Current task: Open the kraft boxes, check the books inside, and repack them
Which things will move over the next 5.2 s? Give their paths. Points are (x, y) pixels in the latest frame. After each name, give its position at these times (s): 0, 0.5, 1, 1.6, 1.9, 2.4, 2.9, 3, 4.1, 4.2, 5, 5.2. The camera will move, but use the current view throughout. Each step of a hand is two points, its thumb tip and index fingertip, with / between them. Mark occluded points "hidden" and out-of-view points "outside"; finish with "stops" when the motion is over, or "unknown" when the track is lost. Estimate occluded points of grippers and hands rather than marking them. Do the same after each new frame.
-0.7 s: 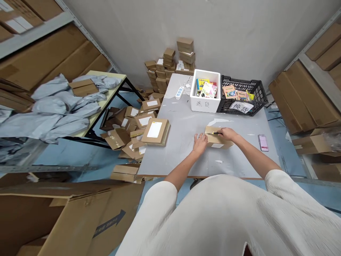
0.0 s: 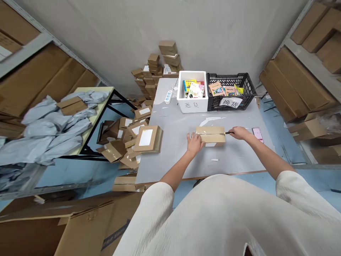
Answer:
black and yellow utility knife: (229, 132) (236, 132) (232, 133) (231, 134) (234, 137) (234, 137) (231, 137) (230, 137) (219, 128) (219, 130) (222, 133) (224, 130)
left hand: (203, 142)/(201, 136) (207, 142)/(209, 136) (216, 142)/(217, 136) (216, 143)/(217, 137) (216, 143)/(217, 136) (213, 135)/(216, 129) (212, 134)/(216, 127) (212, 135)/(216, 127) (215, 142)/(214, 134) (213, 143)/(214, 135) (212, 135)/(208, 130) (221, 134)/(208, 127)
right hand: (230, 134)/(229, 134) (238, 134)/(237, 135) (235, 134)/(232, 134) (232, 135)/(232, 138) (235, 139)/(236, 140) (234, 138)/(232, 138) (231, 139)/(229, 136) (232, 139)/(229, 135) (221, 131)/(220, 129) (219, 131)/(218, 130) (222, 135)/(222, 135) (224, 133)/(224, 132)

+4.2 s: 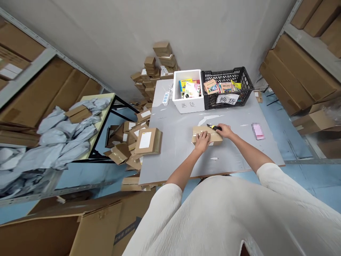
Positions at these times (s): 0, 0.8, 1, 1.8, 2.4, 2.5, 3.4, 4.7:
black and yellow utility knife: (216, 128) (216, 133) (218, 130) (219, 138) (225, 138) (225, 138) (229, 141) (224, 139)
left hand: (210, 142)/(211, 134) (209, 134)/(205, 129) (218, 133)/(205, 126) (208, 145)/(212, 135) (211, 146)/(213, 138) (211, 146)/(213, 138) (212, 143)/(214, 134) (208, 138)/(212, 129)
right hand: (216, 130)/(216, 128) (219, 134)/(219, 133) (220, 131)/(221, 130) (219, 134)/(220, 135) (227, 137)/(226, 137) (227, 137)/(226, 137) (227, 139)/(230, 140) (229, 141)/(227, 136)

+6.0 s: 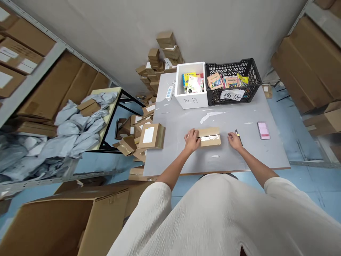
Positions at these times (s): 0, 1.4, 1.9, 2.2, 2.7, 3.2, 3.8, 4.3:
black and yellow utility knife: (238, 137) (195, 170) stops
left hand: (200, 139)/(199, 131) (195, 137)/(197, 141) (200, 151)/(201, 141) (198, 150)/(193, 136) (198, 149)/(196, 130) stops
right hand: (229, 136)/(227, 134) (214, 128)/(215, 127) (209, 135)/(214, 125) (212, 135)/(215, 125) (218, 133)/(217, 122) (225, 136)/(223, 128) (207, 141)/(204, 141) (207, 144)/(205, 145)

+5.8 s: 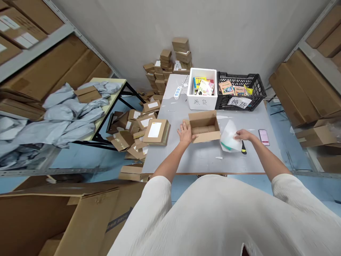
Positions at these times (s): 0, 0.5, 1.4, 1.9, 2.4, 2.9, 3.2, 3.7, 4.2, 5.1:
small kraft cardboard box: (204, 127) (204, 125) (204, 120) (202, 111) stops
white translucent wrapping bag: (230, 138) (223, 149) (223, 149) (223, 149) (223, 149) (224, 149) (222, 148) (213, 150) (217, 149) (216, 148)
small teal and white book: (228, 145) (223, 153) (223, 151) (223, 151) (223, 151) (222, 150) (223, 151) (212, 149) (211, 147) (211, 145)
left hand: (200, 135)/(191, 125) (201, 137)/(193, 124) (194, 128)/(192, 124) (194, 119)/(190, 116) (194, 127)/(189, 121) (213, 146)/(212, 141) (219, 153)/(218, 150) (209, 151)/(209, 146) (209, 153)/(208, 148) (211, 154)/(209, 145)
right hand: (232, 139)/(236, 138) (223, 140)/(223, 132) (215, 127)/(217, 120) (212, 119)/(215, 112) (217, 126)/(219, 121) (226, 146)/(228, 142) (226, 150)/(228, 145) (214, 147)/(217, 144) (225, 146)/(223, 145) (224, 154)/(222, 152)

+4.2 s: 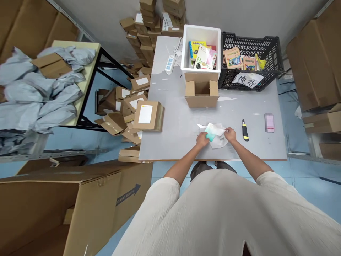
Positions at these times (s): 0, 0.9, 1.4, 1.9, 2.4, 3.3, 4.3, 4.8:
white translucent wrapping bag: (216, 135) (216, 134) (223, 124) (216, 118) (208, 88) (199, 89) (202, 89) (202, 89)
small teal and white book: (211, 134) (211, 131) (207, 132) (203, 133) (203, 133) (203, 133) (205, 133) (206, 133)
left hand: (208, 139)/(208, 134) (210, 140)/(208, 131) (209, 125)/(209, 121) (212, 115)/(214, 116) (201, 94)/(204, 86) (193, 95)/(197, 90) (201, 124)/(204, 120) (205, 137)/(205, 129)
right hand: (226, 132)/(224, 131) (224, 141)/(222, 138) (233, 127)/(229, 124) (218, 121)/(215, 113) (213, 89)/(213, 89) (203, 92)/(201, 91) (216, 121)/(213, 120) (210, 132)/(213, 129)

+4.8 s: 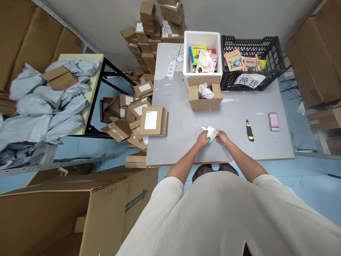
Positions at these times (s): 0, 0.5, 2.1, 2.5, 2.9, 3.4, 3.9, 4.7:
small teal and white book: (211, 134) (216, 133) (210, 135) (217, 131) (223, 124) (226, 126) (224, 122) (231, 116)
left hand: (210, 139)/(209, 131) (216, 138)/(215, 133) (208, 140)/(206, 134) (214, 135)/(212, 130) (226, 125)/(224, 125) (226, 120)/(224, 123) (226, 119)/(226, 120) (228, 120)/(227, 120)
right hand: (215, 134)/(217, 131) (223, 128)/(223, 128) (212, 138)/(214, 137) unknown

